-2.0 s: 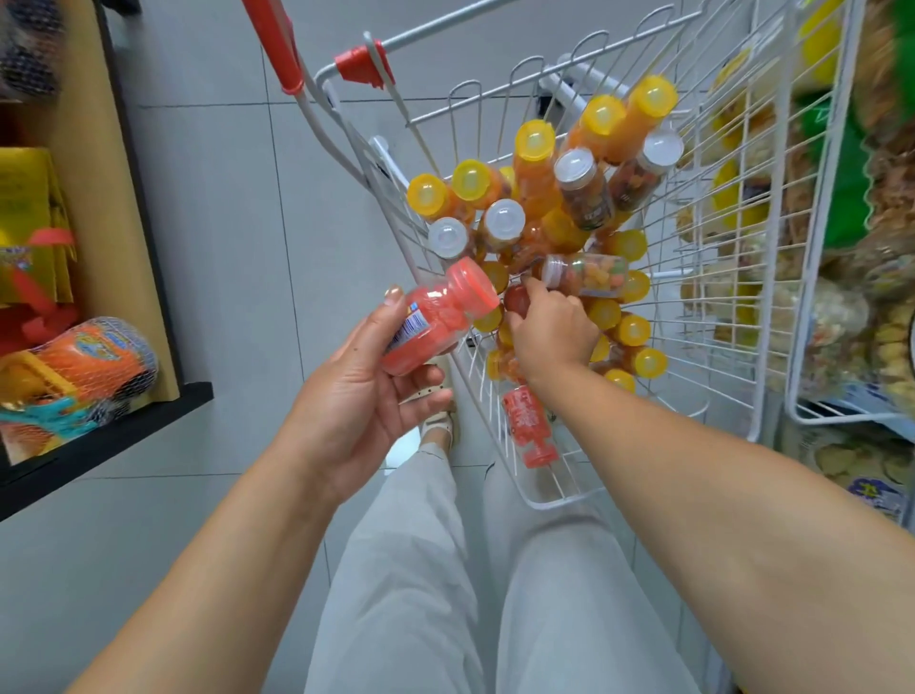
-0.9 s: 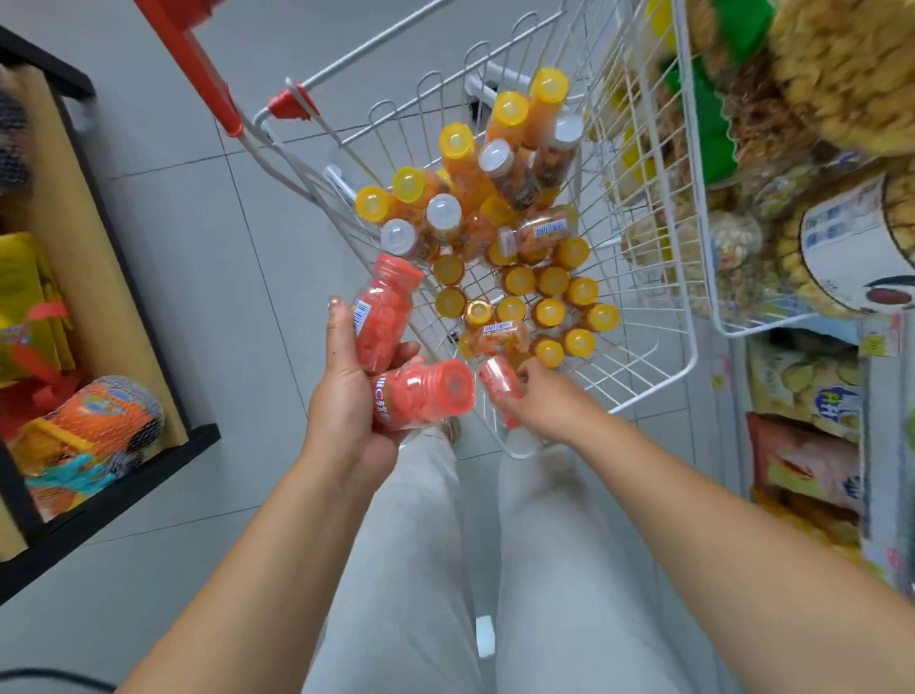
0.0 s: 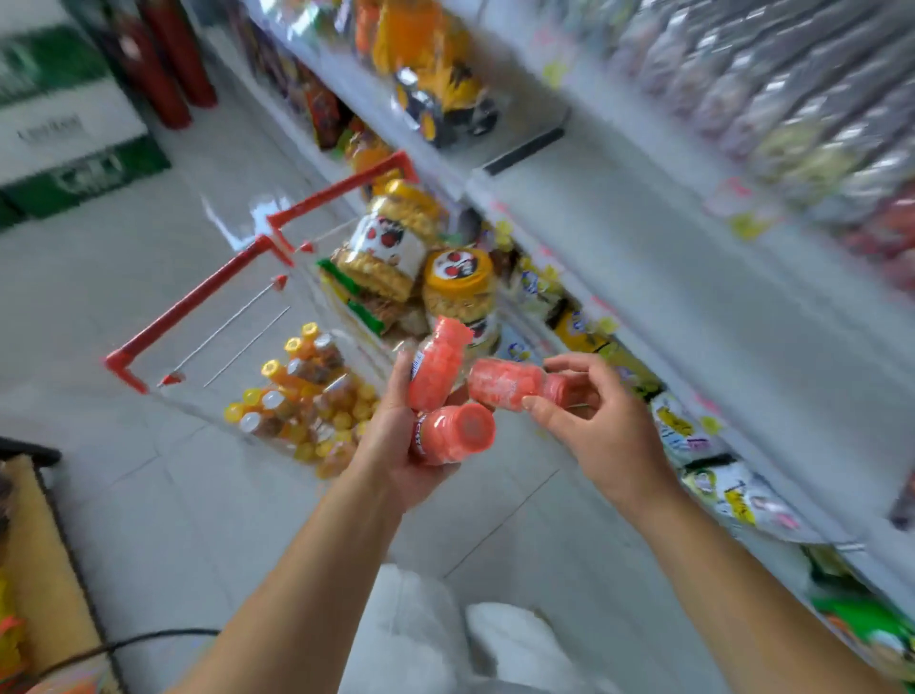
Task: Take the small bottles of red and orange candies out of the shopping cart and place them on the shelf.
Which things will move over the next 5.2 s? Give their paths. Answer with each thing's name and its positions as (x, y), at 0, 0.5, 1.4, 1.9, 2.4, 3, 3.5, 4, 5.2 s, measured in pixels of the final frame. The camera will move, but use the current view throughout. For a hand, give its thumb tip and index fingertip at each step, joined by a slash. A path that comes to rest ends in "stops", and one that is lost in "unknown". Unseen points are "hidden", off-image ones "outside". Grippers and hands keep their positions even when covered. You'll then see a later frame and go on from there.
small red candy bottle: (437, 365) outside outside outside outside outside outside outside hidden
small red candy bottle: (452, 434) outside (867, 389) (910, 384) outside outside outside outside outside
small red candy bottle: (515, 385) outside outside outside outside stops
left hand: (408, 344)/(471, 368) outside outside outside outside outside outside outside outside
right hand: (522, 405)/(540, 370) outside outside outside outside outside outside outside unknown

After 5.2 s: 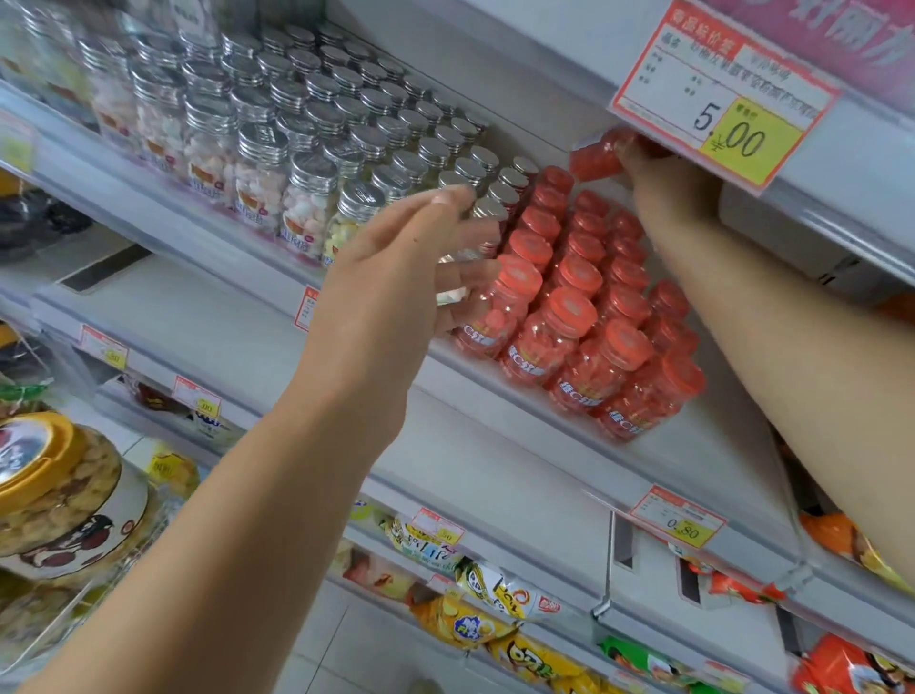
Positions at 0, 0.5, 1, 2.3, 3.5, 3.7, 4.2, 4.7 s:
small red candy bottle: hidden hidden (592, 171) (592, 190) stops
small red candy bottle: (665, 303) (665, 303) (665, 303) (665, 303) (631, 210) (633, 210) (646, 211) (646, 211)
left hand: (453, 204)/(482, 199) (410, 221)/(437, 208) (430, 249)/(458, 235) (456, 267)/(481, 256) (560, 295)/(557, 278) (557, 292)/(555, 269) (577, 368)/(571, 307) (560, 364)/(558, 297)

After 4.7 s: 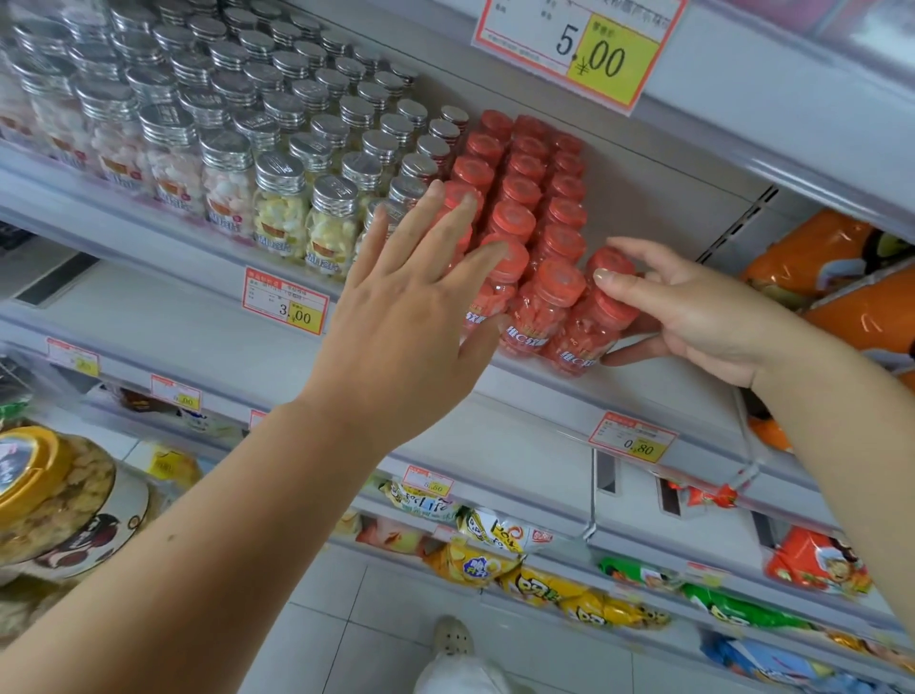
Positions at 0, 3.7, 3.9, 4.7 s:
small red candy bottle: (589, 331) hidden (442, 68) hidden
left hand: (494, 310)/(491, 245) (281, 102)/(256, 34) (257, 100)/(239, 31) outside

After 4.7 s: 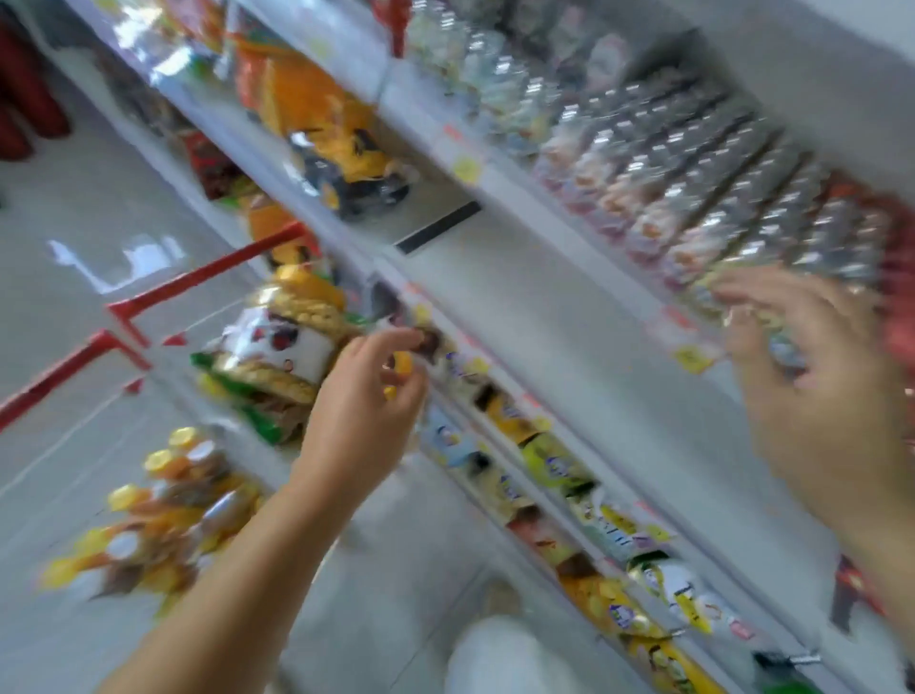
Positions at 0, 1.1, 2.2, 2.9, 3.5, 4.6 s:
small orange candy bottle: hidden hidden hidden hidden (161, 613) (200, 513)
small orange candy bottle: hidden hidden (187, 618) (133, 650) (230, 602) (299, 642)
small orange candy bottle: hidden hidden hidden (138, 563) (92, 556) (219, 454)
small orange candy bottle: hidden hidden (160, 586) (103, 613) (51, 604) (160, 521)
left hand: (426, 366)/(430, 338) (129, 613)/(127, 589) (160, 557)/(188, 543) (99, 596)/(127, 587) (29, 592)/(49, 579) (160, 488)/(171, 521)
right hand: (739, 316)/(711, 299) (266, 589)/(231, 565) (157, 592)/(172, 558) (74, 611)/(119, 569) (189, 576)/(202, 561) (230, 551)/(262, 532)

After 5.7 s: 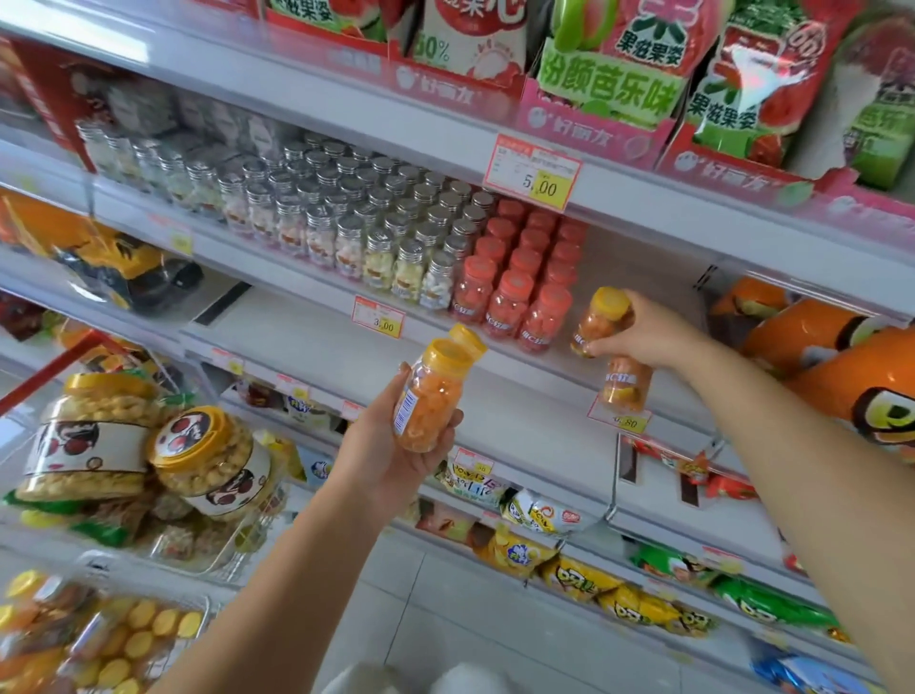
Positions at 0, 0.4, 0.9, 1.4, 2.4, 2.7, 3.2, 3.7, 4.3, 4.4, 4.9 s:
small orange candy bottle: (626, 381) (636, 387) (633, 352) (624, 347) stops
small orange candy bottle: (460, 349) (489, 324) (520, 309) (541, 316) (588, 325) (644, 274) (606, 291) (604, 295) (595, 284) (590, 283) (630, 278)
small orange candy bottle: (429, 396) (456, 367) (492, 351) (511, 358) (570, 379) (546, 374) (518, 376) (525, 374) (522, 379) (521, 380) (533, 377)
left hand: (412, 365)/(450, 380) (441, 340)/(476, 352) (478, 328)/(513, 343) (496, 332)/(533, 347) (551, 333)/(561, 331) (528, 337)/(540, 336) (497, 342)/(510, 335) (503, 346)/(519, 339) (500, 350)/(516, 346) (500, 350)/(515, 347) (512, 349)/(527, 344)
right hand: (576, 358)/(591, 319) (604, 344)/(606, 302) (635, 295)/(621, 310) (628, 320)/(617, 315) (618, 314)/(613, 299) (651, 278)/(661, 266) (592, 292)/(584, 274) (599, 273)/(599, 276) (592, 255)/(591, 266) (584, 264)/(586, 268) (679, 272)/(649, 259)

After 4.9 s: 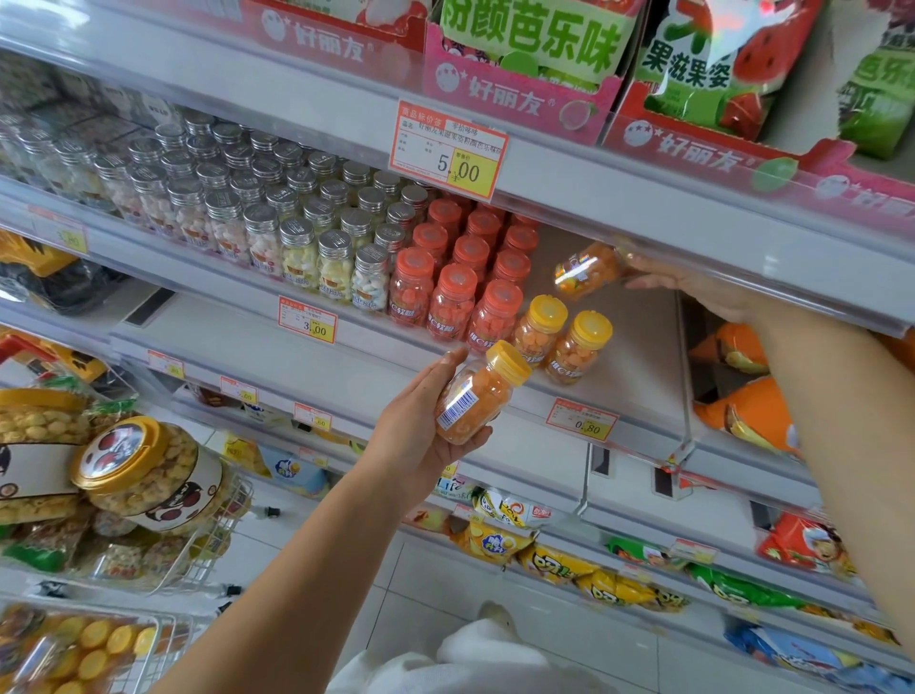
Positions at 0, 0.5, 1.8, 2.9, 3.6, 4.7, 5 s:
small orange candy bottle: (592, 269) (567, 285) (558, 287) hidden hidden hidden hidden
small orange candy bottle: (479, 392) (478, 399) (637, 270) hidden hidden hidden hidden
left hand: (454, 361)/(473, 352) (452, 368)/(473, 361) (520, 311)/(523, 261) (297, 413)/(311, 365) outside outside outside
right hand: (641, 269)/(617, 244) (567, 281)/(540, 263) (657, 268)/(672, 262) (514, 300)/(509, 295) outside outside/(60, 685) outside

